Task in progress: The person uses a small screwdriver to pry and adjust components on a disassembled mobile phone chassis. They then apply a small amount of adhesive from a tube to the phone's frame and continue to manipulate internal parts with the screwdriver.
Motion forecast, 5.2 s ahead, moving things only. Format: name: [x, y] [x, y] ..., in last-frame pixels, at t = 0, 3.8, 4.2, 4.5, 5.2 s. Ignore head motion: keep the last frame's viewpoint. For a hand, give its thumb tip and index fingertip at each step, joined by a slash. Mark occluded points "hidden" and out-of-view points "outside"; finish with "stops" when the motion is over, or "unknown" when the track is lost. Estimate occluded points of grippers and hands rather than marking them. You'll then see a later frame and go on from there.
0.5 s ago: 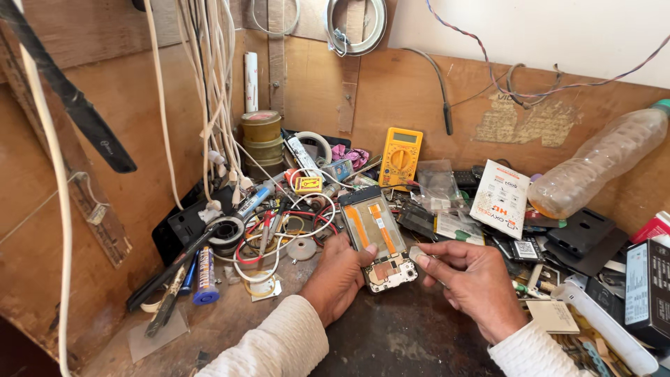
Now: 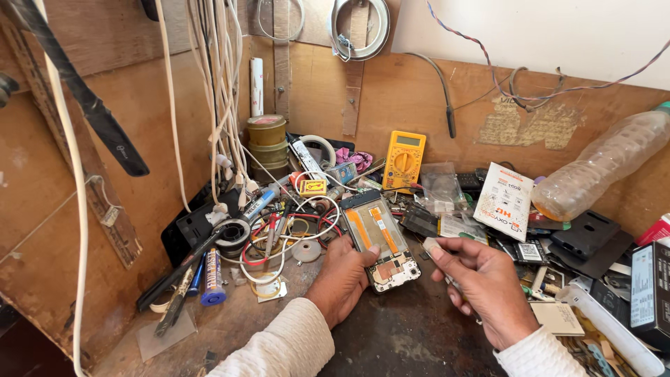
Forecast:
left hand: [377, 249]/[379, 232] [389, 244]/[394, 225] [385, 245]/[387, 223] stops

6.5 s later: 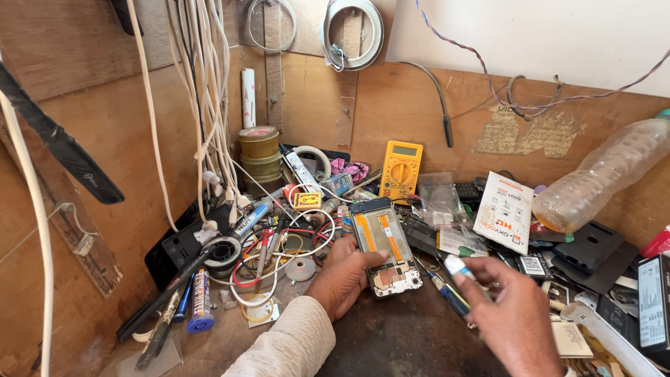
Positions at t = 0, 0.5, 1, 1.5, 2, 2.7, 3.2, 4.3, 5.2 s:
small yellow-green screwdriver: [469, 307] [469, 307] [467, 306] outside [478, 265] [436, 259] [439, 251] [447, 257] [444, 264]
small blue and white tube: [459, 269] [476, 291] [486, 297] [486, 297] [486, 297] hidden hidden hidden hidden
left hand: [386, 254]/[387, 235] [396, 267]/[385, 236] [399, 274]/[387, 229] [397, 270]/[387, 229] [398, 277]/[386, 225] [397, 277]/[390, 227] [398, 276]/[390, 229] [404, 274]/[399, 241] [407, 281]/[399, 249]
right hand: [454, 277]/[464, 268] [476, 284]/[484, 277] [484, 325]/[496, 318] [498, 319]/[508, 314] [496, 251]/[495, 245] [430, 265]/[449, 229] [435, 256]/[463, 204] [433, 266]/[465, 223] [430, 276]/[456, 230]

